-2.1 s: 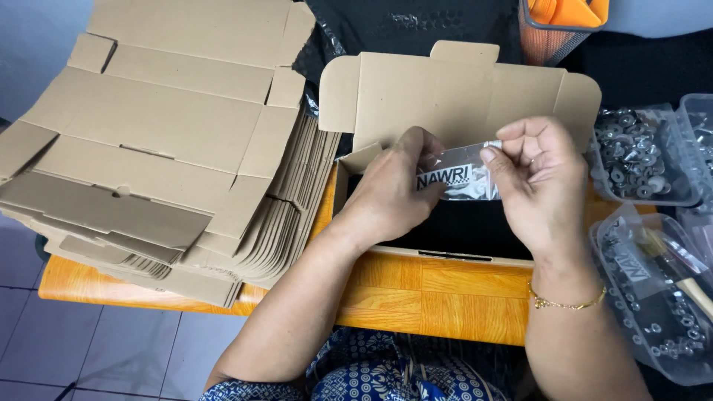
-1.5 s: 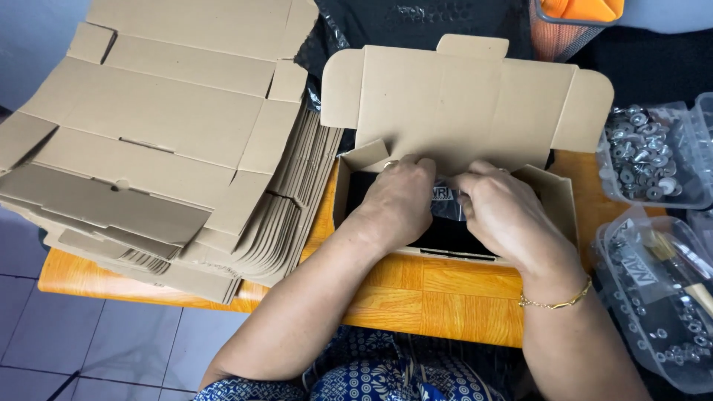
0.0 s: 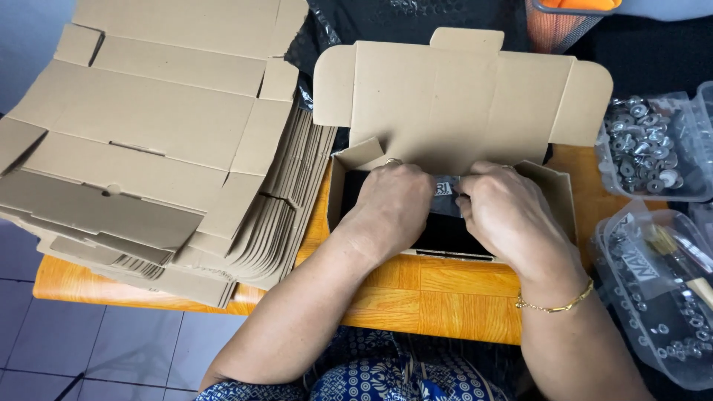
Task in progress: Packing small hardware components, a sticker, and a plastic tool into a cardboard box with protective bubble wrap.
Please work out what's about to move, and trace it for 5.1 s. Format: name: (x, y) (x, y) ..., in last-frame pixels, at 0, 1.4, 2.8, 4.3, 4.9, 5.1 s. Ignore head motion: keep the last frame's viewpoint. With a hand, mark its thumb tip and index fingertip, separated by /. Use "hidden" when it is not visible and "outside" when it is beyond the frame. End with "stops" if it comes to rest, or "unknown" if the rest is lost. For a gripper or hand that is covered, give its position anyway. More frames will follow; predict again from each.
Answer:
small clear NAWRI hardware bag: (446, 195) (429, 200) stops
orange plastic scraper: hidden hidden hidden (595, 86) (465, 226) (449, 234)
left hand: (414, 201)/(420, 202) (390, 181)/(410, 176) (431, 141)/(431, 147) (432, 141)/(431, 127) (409, 226)/(428, 216) (396, 221)/(419, 219)
right hand: (461, 204)/(462, 205) (470, 193)/(479, 190) (607, 4)/outside (610, 52)/(604, 21) (500, 201)/(487, 196) (488, 214)/(476, 207)

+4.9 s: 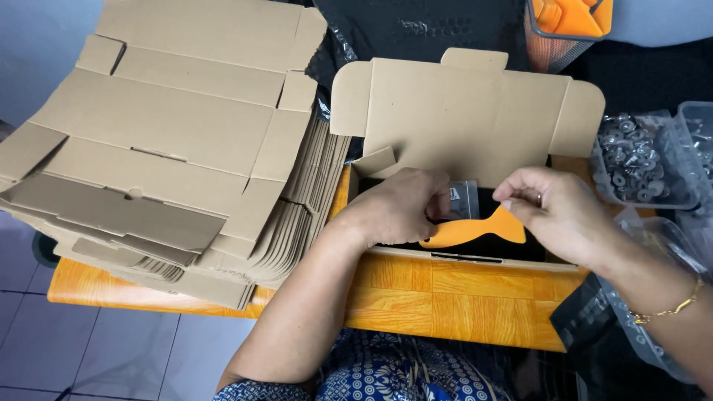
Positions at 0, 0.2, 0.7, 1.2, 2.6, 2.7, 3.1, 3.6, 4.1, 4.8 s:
orange plastic scraper: (479, 228) (464, 236) (454, 239) (459, 234) (453, 232) stops
left hand: (424, 229)/(442, 219) (412, 224)/(434, 222) (407, 210)/(426, 194) (433, 248)/(428, 202) (405, 143)/(355, 107) (407, 144)/(350, 106) (408, 144)/(348, 106) (403, 139)/(359, 105) (399, 128)/(325, 93) (387, 155)/(360, 128)
right hand: (507, 207)/(495, 202) (496, 219)/(483, 213) (477, 229)/(483, 217) (475, 245)/(478, 216) (576, 156)/(614, 120) (569, 158)/(597, 131) (561, 147)/(600, 133) (560, 151)/(567, 138) (585, 167)/(589, 161) (566, 181)/(582, 178)

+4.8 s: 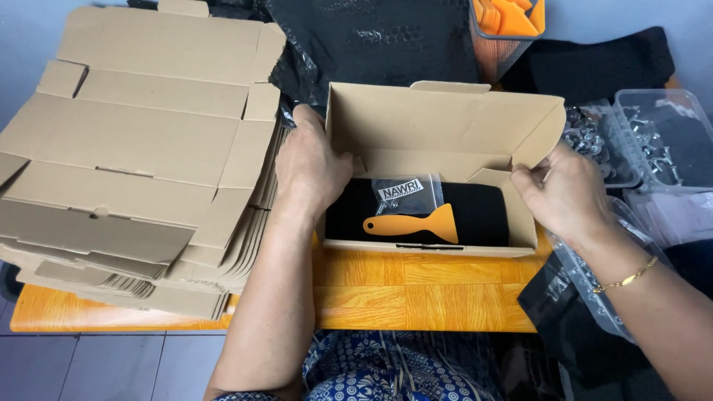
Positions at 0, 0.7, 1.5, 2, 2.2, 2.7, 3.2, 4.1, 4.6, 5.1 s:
cardboard box with hinged lid: (430, 179) (429, 180) (428, 189) (428, 201) (428, 207) stops
black bubble wrap sheet: (373, 36) (373, 36) (373, 36) (373, 36) (373, 36) (373, 36) (373, 36) (368, 43) (357, 53) (385, 42)
left hand: (346, 157)/(318, 133) (352, 161)/(327, 133) (345, 163)/(325, 143) (358, 188)/(336, 161) (358, 214)/(339, 165) (360, 200)/(340, 164) (366, 203)/(325, 138) (346, 95)/(341, 88) (352, 105)/(343, 95) (326, 58)/(283, 35)
right hand: (516, 169)/(531, 165) (511, 170)/(524, 141) (516, 184)/(525, 174) (510, 196)/(523, 179) (513, 230)/(519, 171) (532, 200)/(531, 157) (541, 212)/(548, 147) (419, 94)/(414, 36) (421, 70)/(415, 60) (460, 25)/outside

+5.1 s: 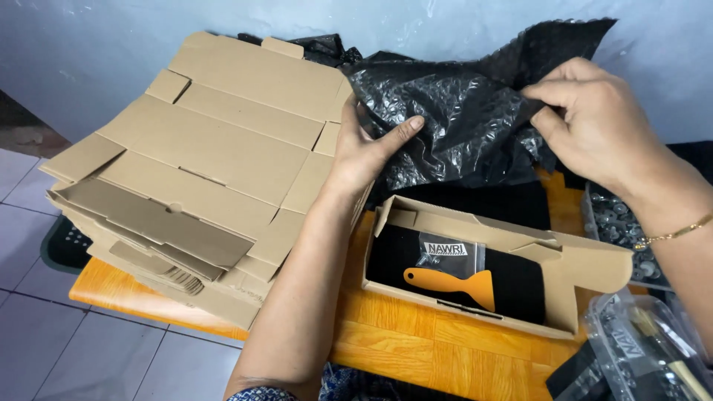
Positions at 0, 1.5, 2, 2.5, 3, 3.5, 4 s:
black bubble wrap sheet: (468, 117) (603, 189) (609, 305) (610, 337) (567, 301) (556, 335) (513, 300)
left hand: (415, 121)/(373, 90) (421, 133)/(385, 94) (398, 212)/(363, 157) (424, 252)/(432, 221) (405, 239)/(443, 235) (403, 252)/(398, 251) (395, 235)/(389, 235)

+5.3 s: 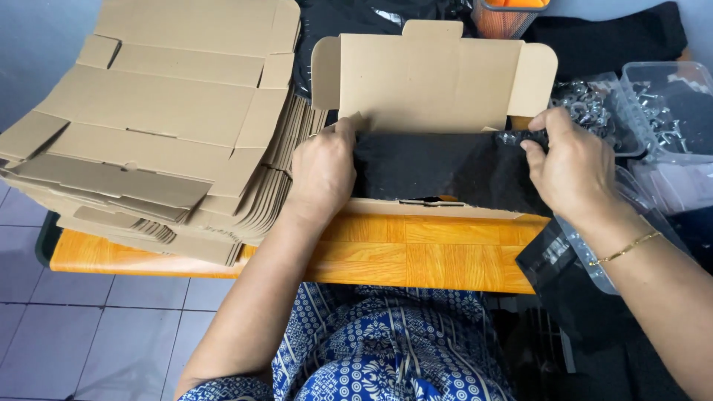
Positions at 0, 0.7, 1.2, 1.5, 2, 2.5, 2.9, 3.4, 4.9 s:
black bubble wrap sheet: (443, 169) (427, 176) (438, 172) (423, 173) (426, 173) (430, 176) (436, 176) (431, 168) (426, 178)
left hand: (336, 148)/(355, 123) (339, 152)/(342, 159) (404, 182)/(387, 168) (400, 188)/(388, 160) (406, 189)/(408, 173) (408, 190)/(404, 176) (417, 208)/(395, 161) (413, 199)/(401, 159) (352, 163)/(355, 165)
right hand: (527, 144)/(537, 126) (521, 160)/(504, 161) (487, 170)/(500, 156) (439, 182)/(452, 164) (438, 187)/(446, 170) (453, 198)/(459, 171) (453, 200)/(460, 171) (423, 198)/(425, 201) (474, 194)/(482, 164)

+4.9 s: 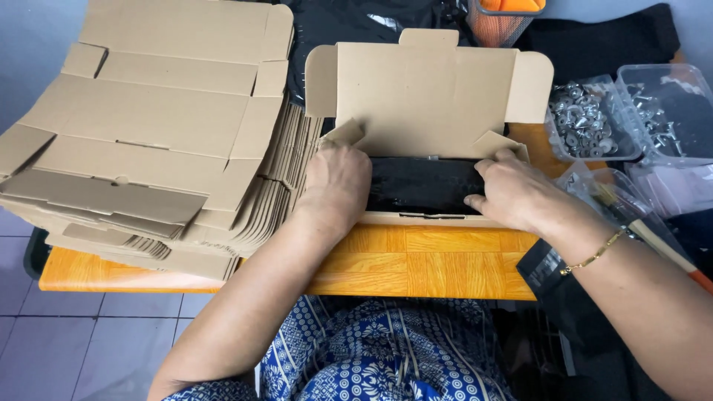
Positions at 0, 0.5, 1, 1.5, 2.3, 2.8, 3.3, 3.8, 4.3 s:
cardboard box with hinged lid: (423, 150) (423, 150) (423, 150) (423, 150) (426, 151) (428, 149) (430, 151) (432, 157) (432, 174)
left hand: (348, 171)/(352, 172) (351, 168)/(353, 172) (356, 169)/(356, 180) (360, 130)/(316, 103) (324, 119)/(309, 106) (327, 113)/(307, 105) (332, 136)/(317, 129) (332, 145)/(319, 141) (345, 154)/(324, 127)
right hand: (472, 200)/(479, 169) (470, 198)/(479, 167) (470, 190)/(479, 168) (525, 135)/(530, 116) (518, 116)/(530, 107) (521, 104)/(520, 97) (521, 133)/(533, 112) (528, 149)/(535, 139) (518, 167)/(531, 164)

